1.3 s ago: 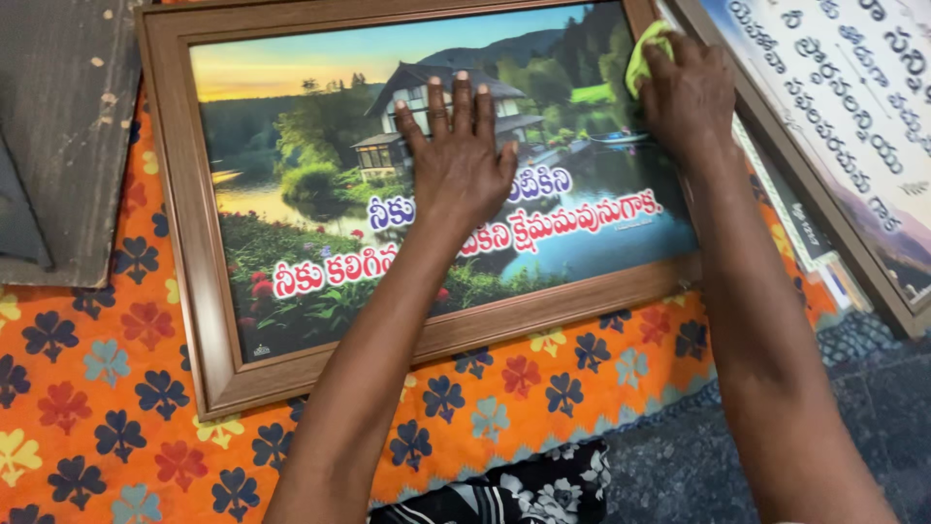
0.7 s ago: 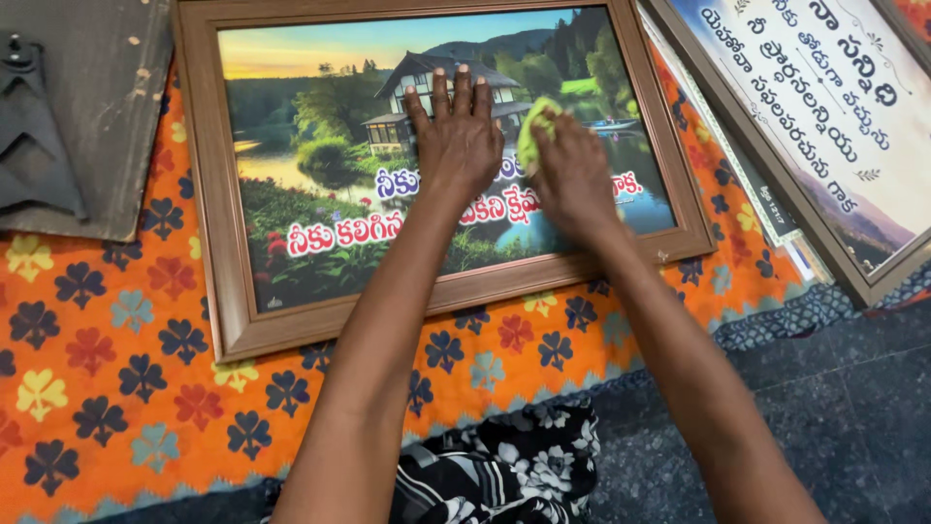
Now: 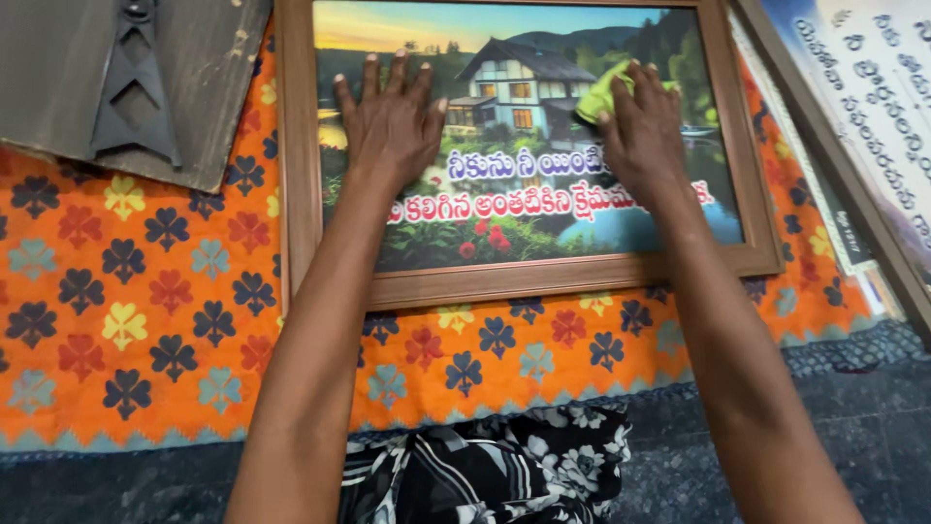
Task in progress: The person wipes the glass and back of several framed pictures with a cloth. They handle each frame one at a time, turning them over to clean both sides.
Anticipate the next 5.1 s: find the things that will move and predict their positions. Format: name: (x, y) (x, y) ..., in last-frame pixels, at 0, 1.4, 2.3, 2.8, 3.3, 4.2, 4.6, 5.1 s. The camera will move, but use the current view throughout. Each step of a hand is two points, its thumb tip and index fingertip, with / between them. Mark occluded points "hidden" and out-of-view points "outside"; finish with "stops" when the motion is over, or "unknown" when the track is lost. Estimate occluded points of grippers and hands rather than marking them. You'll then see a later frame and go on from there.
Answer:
wooden framed lake-house picture with green foil back: (521, 134) (521, 134) (521, 134) (521, 134) (521, 134) (521, 134) (521, 134) (564, 119)
yellow-green cloth: (608, 92) (483, 149) (527, 245) (695, 215) (676, 202) (625, 270) (647, 309) (593, 329)
left hand: (439, 103)/(424, 65) (404, 98)/(410, 114) (417, 143)/(383, 90) (542, 193)/(525, 140) (571, 193)/(555, 137) (593, 283)/(608, 223) (595, 265)/(594, 251) (647, 249)/(651, 218)
right hand: (606, 114)/(617, 79) (496, 183)/(503, 149) (516, 256)/(516, 242) (678, 203)/(689, 200) (666, 214)/(672, 196) (627, 255)/(629, 261) (694, 269)/(665, 266) (605, 300)/(604, 260)

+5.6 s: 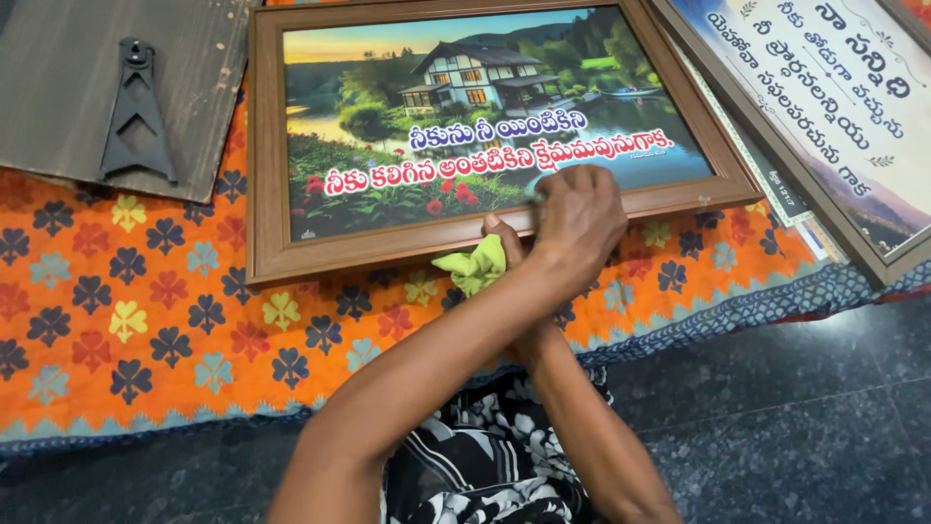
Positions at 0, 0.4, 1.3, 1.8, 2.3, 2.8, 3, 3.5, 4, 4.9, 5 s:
wooden framed lake-house picture with green foil back: (483, 116) (489, 104) (483, 93) (516, 55) outside outside outside outside (454, 55) (489, 131) (491, 132)
yellow-green cloth: (476, 265) (476, 258) (480, 258) (490, 249) (565, 199) (609, 157) (628, 138) (685, 85) (640, 172) (649, 245) (646, 245)
left hand: (596, 222)/(587, 197) (591, 212)/(601, 154) (603, 198)/(607, 151) (644, 174)/(647, 131) (807, 110)/(897, 31) outside outside outside (450, 144)/(463, 158) (480, 274)/(511, 268) (478, 274)/(509, 275)
right hand: (491, 227)/(489, 246) (491, 211)/(487, 223) (498, 214)/(486, 219) (505, 203)/(504, 190) (594, 145)/(591, 127) (662, 46)/(680, 15) (651, 9)/outside (569, 70)/outside (543, 186)/(507, 116) (546, 285)/(528, 214) (544, 286)/(523, 214)

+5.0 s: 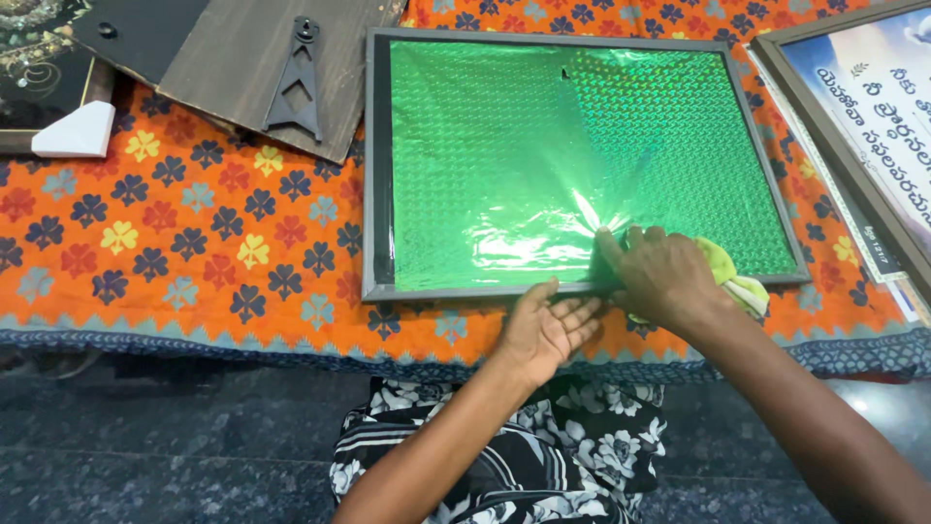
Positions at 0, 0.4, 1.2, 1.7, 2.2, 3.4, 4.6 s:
yellow-green cloth: (724, 272) (724, 281) (494, 190) (502, 128) (534, 100) (611, 91) (682, 65)
left hand: (552, 281)/(575, 291) (545, 291)/(571, 302) (412, 114)/(383, 90) (479, 123)/(461, 92) (491, 115)/(478, 81) (583, 110)/(565, 77) (651, 106)/(642, 73)
right hand: (617, 299)/(608, 230) (617, 295)/(602, 233) (491, 214)/(484, 172) (509, 147)/(503, 123) (529, 122)/(534, 90) (618, 110)/(620, 82) (687, 85)/(686, 63)

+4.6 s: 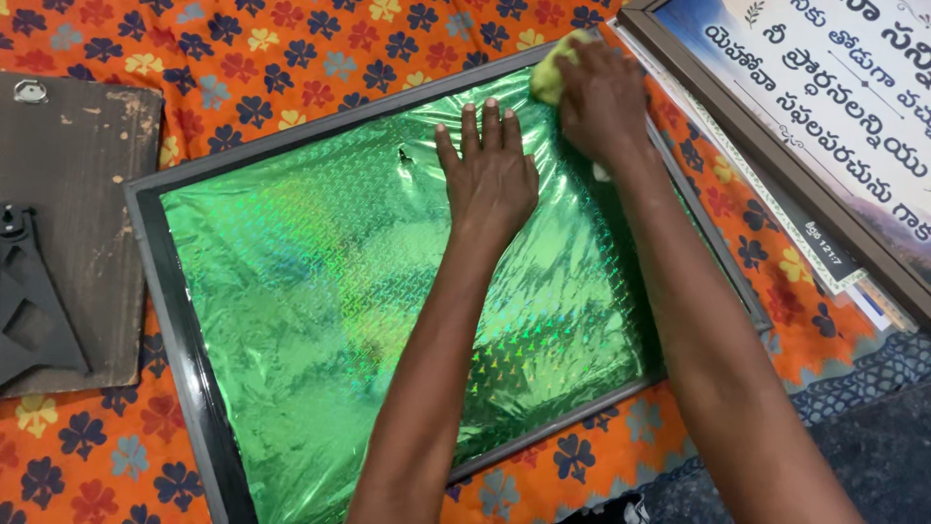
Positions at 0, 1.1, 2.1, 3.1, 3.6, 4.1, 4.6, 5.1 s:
yellow-green cloth: (559, 67) (608, 90) (628, 108) (679, 200) (700, 252) (694, 257) (708, 269) (688, 285)
left hand: (528, 155)/(504, 107) (583, 102)/(561, 53) (595, 108)/(588, 64) (645, 228)/(628, 180) (643, 235)/(628, 191) (670, 294)/(646, 237) (667, 282)/(644, 226) (649, 249)/(634, 204)
right hand: (572, 93)/(563, 61) (619, 116)/(608, 86) (637, 134)/(623, 108) (687, 226)/(671, 196) (706, 288)/(692, 254) (706, 295)/(697, 257) (713, 301)/(707, 264) (665, 328)/(666, 283)

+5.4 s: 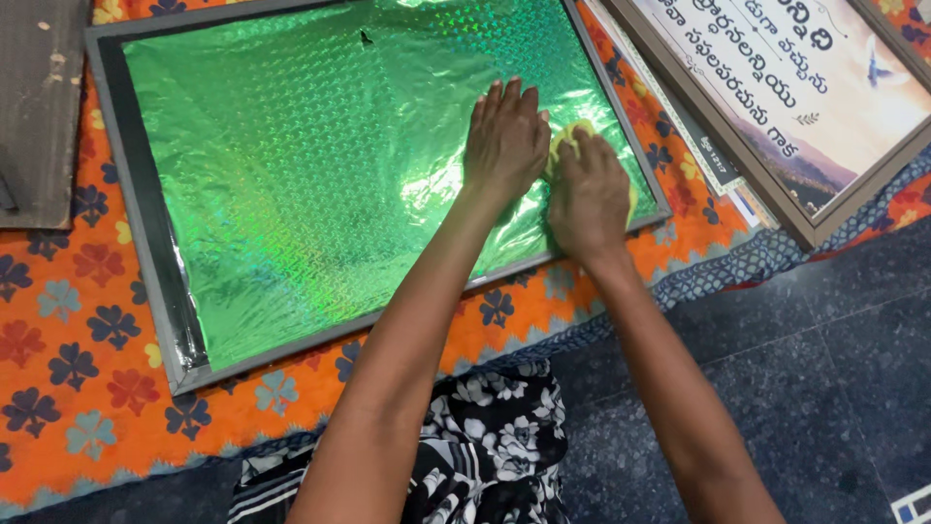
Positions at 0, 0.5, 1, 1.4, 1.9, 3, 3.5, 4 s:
yellow-green cloth: (576, 143) (549, 149) (519, 98) (509, 47) (509, 2) outside outside outside
left hand: (544, 117)/(528, 91) (528, 105)/(510, 85) (483, 106)/(463, 70) (464, 83)/(442, 42) (443, 41)/(418, 4) (417, 23)/outside (357, 12)/outside (280, 13)/outside
right hand: (554, 173)/(559, 145) (520, 183)/(519, 136) (528, 122)/(527, 90) (510, 67)/(514, 38) (503, 17)/outside outside outside outside

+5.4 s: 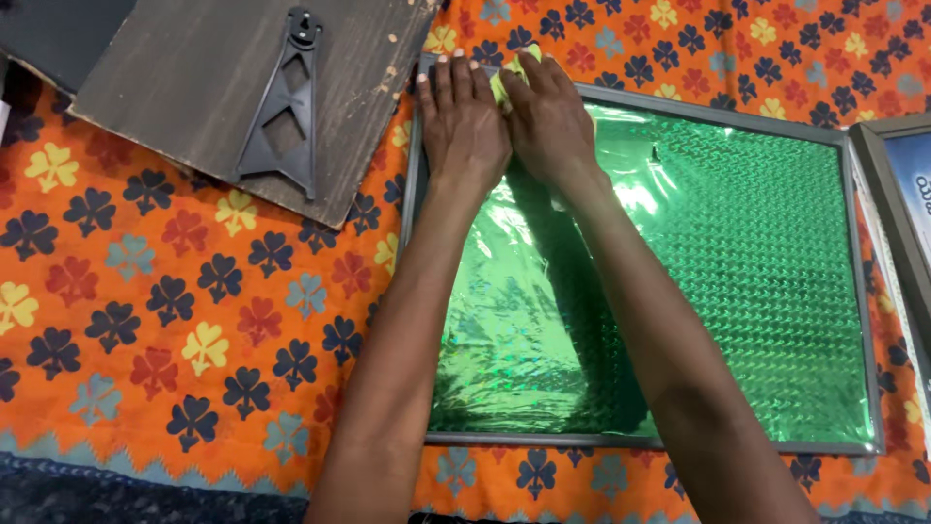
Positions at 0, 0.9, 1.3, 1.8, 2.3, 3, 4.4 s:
yellow-green cloth: (512, 76) (518, 137) (500, 88) (508, 123) (519, 212) (507, 260) (501, 402)
left hand: (498, 104)/(469, 56) (436, 67)/(435, 28) (432, 66)/(442, 33) (432, 71)/(439, 34) (465, 104)/(437, 97) (471, 172)/(469, 148) (501, 226)/(449, 169)
right hand: (516, 109)/(515, 74) (441, 153)/(435, 92) (493, 122)/(501, 87) (426, 126)/(433, 75) (439, 219)/(428, 190) (418, 259)/(412, 220) (422, 451)/(390, 421)

